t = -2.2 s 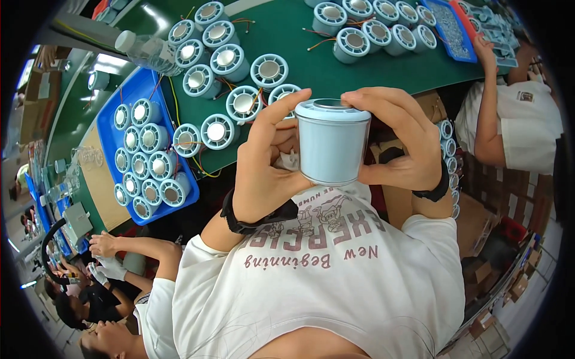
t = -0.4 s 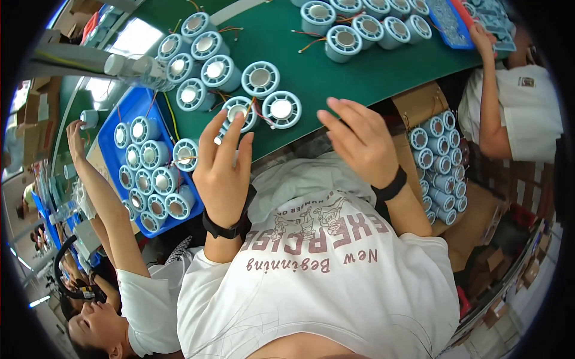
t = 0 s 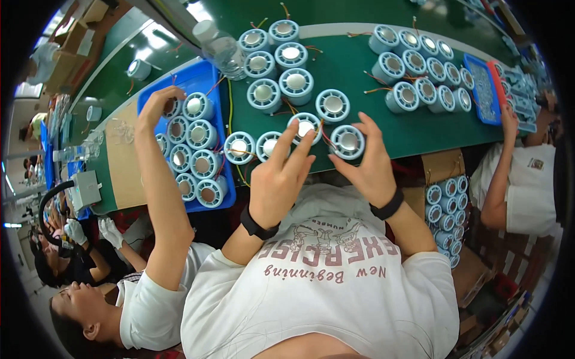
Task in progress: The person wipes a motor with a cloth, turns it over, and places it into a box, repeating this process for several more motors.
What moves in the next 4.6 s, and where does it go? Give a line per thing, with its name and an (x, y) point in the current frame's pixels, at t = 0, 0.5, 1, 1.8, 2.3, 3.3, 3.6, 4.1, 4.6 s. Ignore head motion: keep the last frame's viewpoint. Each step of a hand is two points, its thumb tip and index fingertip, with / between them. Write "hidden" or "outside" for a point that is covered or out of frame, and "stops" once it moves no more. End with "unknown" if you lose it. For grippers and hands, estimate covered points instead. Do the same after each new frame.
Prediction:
light blue cylindrical motor: (347, 143) (364, 188) (381, 192) (409, 226) (428, 229) hidden hidden hidden hidden
light blue cylindrical motor: hidden hidden hidden (321, 34) (321, 34) outside (309, 8) (364, 166) (383, 171)
small white cloth: (300, 161) (322, 192) (336, 195) hidden hidden hidden hidden (325, 169) (342, 177)
left hand: (305, 160)/(308, 131) (354, 209)/(359, 149) (359, 205)/(359, 146) (376, 216)/(405, 195) (382, 217)/(404, 204) (305, 183)/(314, 167) (314, 156)/(294, 108) (362, 181)/(352, 110) (362, 187)/(368, 128)
right hand: (338, 157)/(363, 115) (366, 224)/(372, 138) (367, 227)/(400, 159) (399, 240)/(417, 215) (424, 226)/(434, 226) (284, 9)/outside (327, 26)/outside (415, 161)/(409, 102) (386, 199)/(405, 145)

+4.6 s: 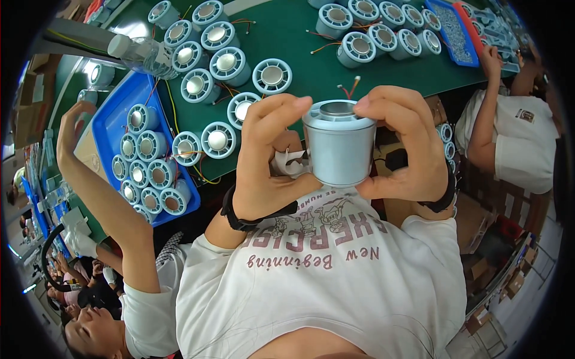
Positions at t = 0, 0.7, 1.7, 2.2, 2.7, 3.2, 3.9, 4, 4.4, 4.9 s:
light blue cylindrical motor: (340, 144) (337, 155) (343, 172) (342, 182) (355, 169) (432, 211) hidden hidden hidden hidden
light blue cylindrical motor: hidden hidden hidden hidden hidden outside outside outside outside (284, 41)
small white cloth: (289, 162) (290, 170) (301, 175) (298, 182) (320, 178) (345, 178) hidden hidden hidden (234, 143)
left hand: (321, 165)/(303, 100) (335, 181)/(318, 114) (343, 198)/(335, 122) (339, 205)/(337, 131) (343, 204)/(335, 140) (323, 174)/(335, 150) (317, 163)/(344, 161) (307, 165)/(333, 162) (261, 170)/(276, 164) (269, 127)/(227, 73)
right hand: (351, 176)/(357, 110) (362, 202)/(338, 109) (408, 160)/(352, 119) (395, 152)/(358, 133) (384, 175)/(355, 128) (430, 208)/(441, 204) (458, 118)/(463, 95) (406, 20)/outside outside (321, 38)/(252, 4)

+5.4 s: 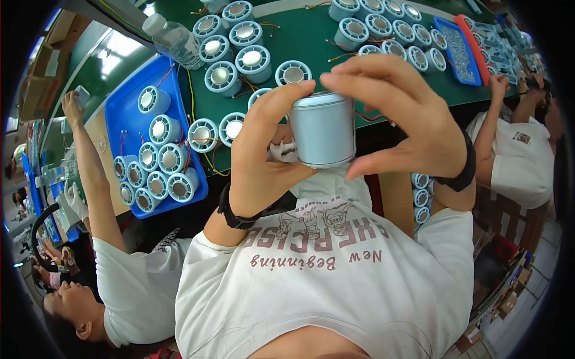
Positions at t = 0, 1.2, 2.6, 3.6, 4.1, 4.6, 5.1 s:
light blue cylindrical motor: (323, 130) (329, 130) (420, 221) hidden hidden hidden hidden
light blue cylindrical motor: hidden hidden outside outside outside (328, 63) (323, 68)
light blue cylindrical motor: hidden hidden (417, 10) outside outside (334, 101) (351, 97)
small white cloth: (284, 151) (279, 152) (351, 170) hidden hidden hidden hidden
left hand: (326, 156)/(307, 84) (317, 156)/(294, 84) (357, 142)/(371, 124) (267, 154)/(276, 134) (282, 157)/(297, 143) (302, 177)/(321, 167) (312, 156)/(321, 126)
right hand: (359, 140)/(334, 67) (354, 155)/(355, 84) (413, 221)/(427, 217) outside outside (320, 82)/(334, 46) (343, 112)/(354, 43)

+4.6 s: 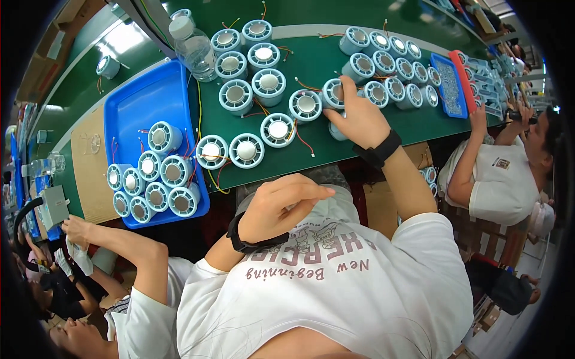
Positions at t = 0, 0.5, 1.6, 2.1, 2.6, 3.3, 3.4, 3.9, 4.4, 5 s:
light blue cylindrical motor: (339, 130) (358, 130) (360, 175) (366, 182) (379, 217) (402, 262) (402, 262) hidden hidden hidden
light blue cylindrical motor: hidden hidden hidden hidden (291, 2) (291, 2) (291, 2) (291, 2) (300, 0) (335, 121)
small white cloth: hidden hidden (321, 187) (328, 193) (356, 210) hidden hidden hidden hidden (302, 160)
left hand: (308, 200)/(329, 192) (316, 180)/(329, 154) (350, 193)/(330, 131) (353, 202)/(354, 141) (361, 226)/(375, 201) (370, 205)/(394, 203) (368, 202)/(392, 202) (332, 193)/(353, 192) (289, 181)/(301, 169) (340, 157)/(309, 92)
right hand: (326, 111)/(342, 77) (346, 141)/(365, 79) (362, 203)/(383, 148) (363, 215)/(368, 142) (378, 234)/(388, 197) (394, 258)/(409, 254) (405, 252)/(417, 249) (334, 20)/outside (308, 11)/outside (371, 164)/(345, 83)

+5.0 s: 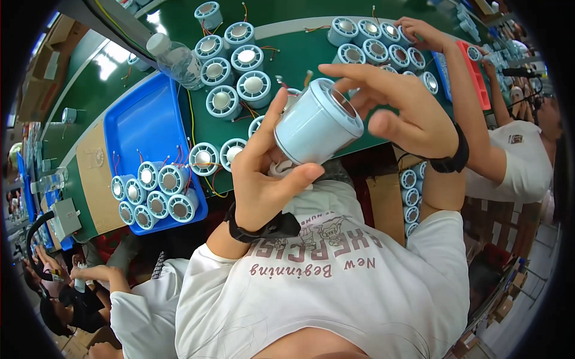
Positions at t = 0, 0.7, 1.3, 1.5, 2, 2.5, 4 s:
light blue cylindrical motor: (318, 123) (338, 151) (410, 33) (405, 38) hidden hidden hidden
light blue cylindrical motor: (208, 15) (208, 15) (208, 15) (208, 15) outside (269, 39) (405, 18)
small white cloth: (282, 167) (310, 202) (297, 191) (290, 186) (286, 166) (283, 146) (304, 183)
left hand: (322, 162)/(286, 96) (282, 124)/(351, 151) (282, 135)/(334, 162) (281, 131)/(325, 153) (291, 153)/(312, 149) (310, 144)/(278, 93) (292, 144)/(322, 144)
right hand: (356, 168)/(324, 82) (363, 185)/(332, 105) (409, 41)/(413, 22) (398, 40)/(402, 28) (283, 2)/outside (315, 70)/(290, 30) (406, 27)/(399, 4)

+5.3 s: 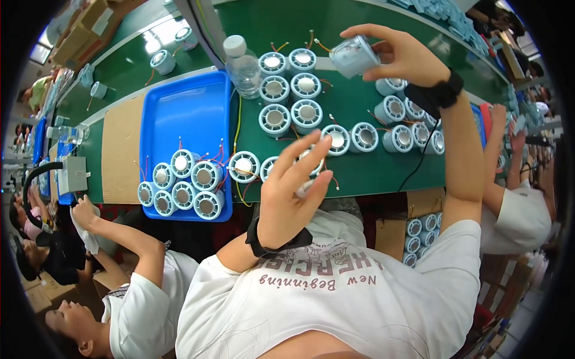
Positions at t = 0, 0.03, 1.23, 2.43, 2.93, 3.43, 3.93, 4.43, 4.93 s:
light blue cylindrical motor: (354, 57) (361, 69) (411, 197) (415, 187) (477, 102) (457, 109) hidden hidden hidden
light blue cylindrical motor: hidden hidden hidden (299, 15) (299, 15) (299, 15) (299, 15) (335, 66) (367, 187)
small white cloth: (305, 187) (308, 185) (356, 214) (362, 214) (360, 207) (355, 198) (333, 181) (309, 164) (331, 198)
left hand: (331, 176)/(329, 137) (333, 175)/(331, 135) (371, 222)/(378, 174) (369, 187)/(382, 173) (360, 177)/(376, 170) (352, 169)/(369, 168) (338, 178)/(353, 167) (336, 164)/(313, 115) (364, 215)/(365, 149)
right hand: (369, 81)/(345, 36) (374, 92)/(350, 44) (424, 205)/(406, 187) (420, 221)/(403, 156) (470, 108)/(476, 88) (453, 111)/(447, 86) (311, 26)/(283, 11) (360, 77)/(323, 37) (401, 219)/(409, 171)

